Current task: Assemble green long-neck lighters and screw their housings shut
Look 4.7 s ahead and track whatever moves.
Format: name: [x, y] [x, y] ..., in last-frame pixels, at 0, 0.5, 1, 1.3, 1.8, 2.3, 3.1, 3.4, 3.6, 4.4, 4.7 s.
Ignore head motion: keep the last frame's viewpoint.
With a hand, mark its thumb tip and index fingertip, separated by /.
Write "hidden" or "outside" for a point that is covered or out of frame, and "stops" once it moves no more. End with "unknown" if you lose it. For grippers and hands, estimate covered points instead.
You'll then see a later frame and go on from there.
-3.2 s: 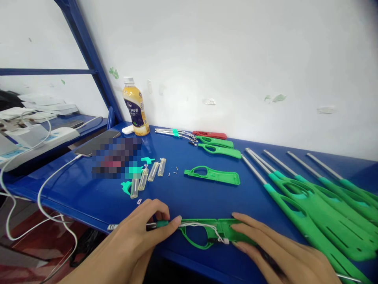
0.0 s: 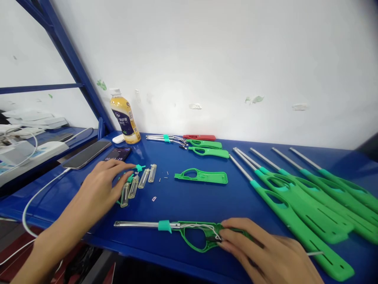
teal plastic trigger: [139, 168] [140, 168] [171, 207] [200, 234] [207, 237] [208, 237] [209, 234] stops
dark-handled screwdriver: [311, 254] [311, 254] [312, 254] [313, 254] [311, 253] [312, 253] [311, 253] [312, 252] [311, 252] [311, 252] [310, 245]
left hand: [133, 172]/[136, 169] [135, 164]/[139, 167] [157, 200]/[167, 197] [173, 225]/[200, 221] [185, 225]/[203, 229] [186, 224]/[203, 230] [184, 220]/[206, 222] [185, 219]/[207, 221] [182, 218]/[206, 221] [186, 222]/[207, 222] [185, 221]/[205, 221]
right hand: [231, 243]/[221, 238] [231, 243]/[221, 238] [235, 240]/[221, 234] [234, 243]/[219, 232] [233, 243]/[220, 237] [235, 253]/[219, 238] [235, 241]/[222, 237] [234, 242]/[222, 236] [235, 242]/[222, 236] [231, 242]/[221, 238] [246, 228]/[217, 223]

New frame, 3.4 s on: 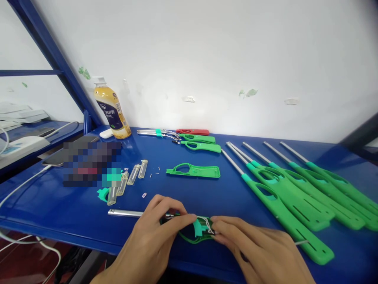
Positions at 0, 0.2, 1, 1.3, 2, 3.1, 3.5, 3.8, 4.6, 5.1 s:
dark-handled screwdriver: [298, 243] [297, 242] [297, 242] [296, 236] [278, 227] hidden hidden hidden [306, 249] [300, 243]
left hand: [175, 215]/[197, 216] [172, 215]/[196, 216] [177, 218]/[197, 217] [176, 217]/[196, 217] [175, 217]/[196, 217] [177, 219]/[197, 219] [188, 224]/[198, 220] stops
right hand: [224, 236]/[212, 231] [224, 237]/[212, 230] [221, 237]/[211, 232] [236, 222]/[208, 217] [219, 218]/[202, 217] [218, 216]/[210, 211] [226, 232]/[216, 235] [223, 234]/[217, 236] [224, 232]/[220, 237] [229, 239]/[215, 238]

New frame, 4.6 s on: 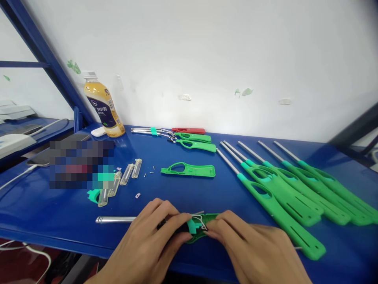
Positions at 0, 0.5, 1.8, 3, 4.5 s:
dark-handled screwdriver: [297, 248] [292, 242] [295, 250] hidden hidden
right hand: [218, 232]/[214, 237] [223, 239]/[209, 238] [223, 239]/[206, 235] [216, 225]/[207, 231] [224, 225]/[202, 231]

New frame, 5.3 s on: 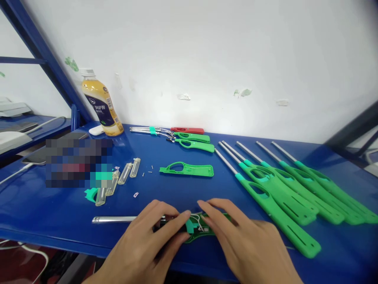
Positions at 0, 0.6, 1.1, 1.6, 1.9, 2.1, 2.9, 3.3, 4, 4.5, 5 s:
left hand: [177, 226]/[193, 212] [177, 226]/[190, 214] [179, 226]/[190, 219] [179, 227]/[190, 221] [181, 227]/[190, 227] [182, 227]/[189, 227] [182, 227]/[189, 226] [182, 230]/[186, 225] [184, 228]/[183, 228] [185, 230]/[186, 229] [188, 228]/[188, 226]
right hand: [222, 219]/[201, 207] [221, 217]/[198, 216] [219, 217]/[200, 216] [214, 215]/[207, 221] [217, 213]/[207, 218] [215, 212]/[207, 216] [213, 215]/[201, 219] [205, 209]/[191, 214] [198, 211]/[185, 218] [213, 220]/[208, 225] [214, 218]/[195, 215]

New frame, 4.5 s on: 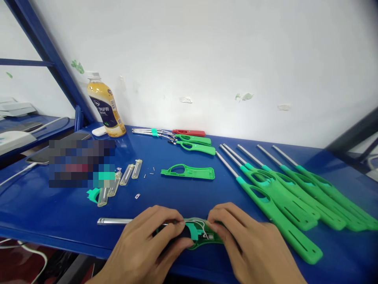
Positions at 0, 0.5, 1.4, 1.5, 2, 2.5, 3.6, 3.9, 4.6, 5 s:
clear fuel tank: [136, 169] [136, 169] [136, 169] [136, 169] [136, 169] [135, 170] [180, 186] [199, 171] [219, 171] [211, 173]
small white valve lever: [137, 196] [137, 196] [137, 196] [137, 196] [137, 196] [137, 196] hidden hidden hidden [163, 173]
dark-handled screwdriver: hidden hidden hidden hidden hidden hidden [219, 192] [233, 185] [251, 179] [238, 184]
left hand: [187, 232]/[187, 232] [189, 231]/[190, 228] [182, 231]/[191, 226] [180, 232]/[191, 224] [134, 160]/[144, 156] [135, 169]/[140, 153] [175, 190]/[197, 155] [165, 182]/[185, 154] [129, 190]/[136, 197] [158, 179]/[161, 188]
right hand: [215, 223]/[209, 228] [215, 221]/[196, 217] [221, 224]/[198, 220] [219, 224]/[198, 217] [194, 170]/[175, 159] [211, 174]/[202, 161] [185, 174]/[183, 169] [199, 164]/[204, 173] [211, 162]/[213, 160] [199, 172]/[205, 174]

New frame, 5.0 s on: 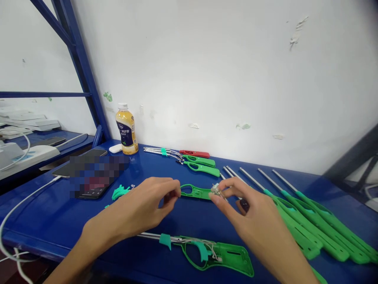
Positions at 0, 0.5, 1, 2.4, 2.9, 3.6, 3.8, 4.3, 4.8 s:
open green lighter body with metal neck: [196, 250] [196, 250] [196, 250] [196, 250] [196, 250] [207, 256] [207, 262] [208, 255] [203, 252]
clear fuel tank: [221, 194] [213, 204] [213, 206] [199, 211] [199, 206] [244, 212] [242, 211] [233, 225] [228, 240]
small white valve lever: [179, 192] [197, 191] [195, 193] [194, 206] [194, 201] [235, 204] [233, 204] [219, 219] [216, 235]
dark-handled screwdriver: [244, 205] [236, 213] [237, 216] [228, 226] [231, 227] [261, 227] [261, 226] [255, 240] [250, 260]
left hand: [174, 197]/[176, 205] [187, 191]/[198, 193] [184, 192]/[180, 203] [171, 201]/[174, 228] [173, 196]/[176, 221] [214, 242]/[214, 247] [211, 245]/[210, 255] [207, 238]/[213, 246] [203, 231]/[213, 236]
right hand: [211, 193]/[215, 195] [202, 201]/[203, 201] [201, 203]/[201, 203] [192, 210]/[203, 228] [195, 209]/[205, 227] [226, 212]/[236, 229] [226, 214]/[237, 231] [225, 229]/[222, 223] [229, 246]/[222, 232]

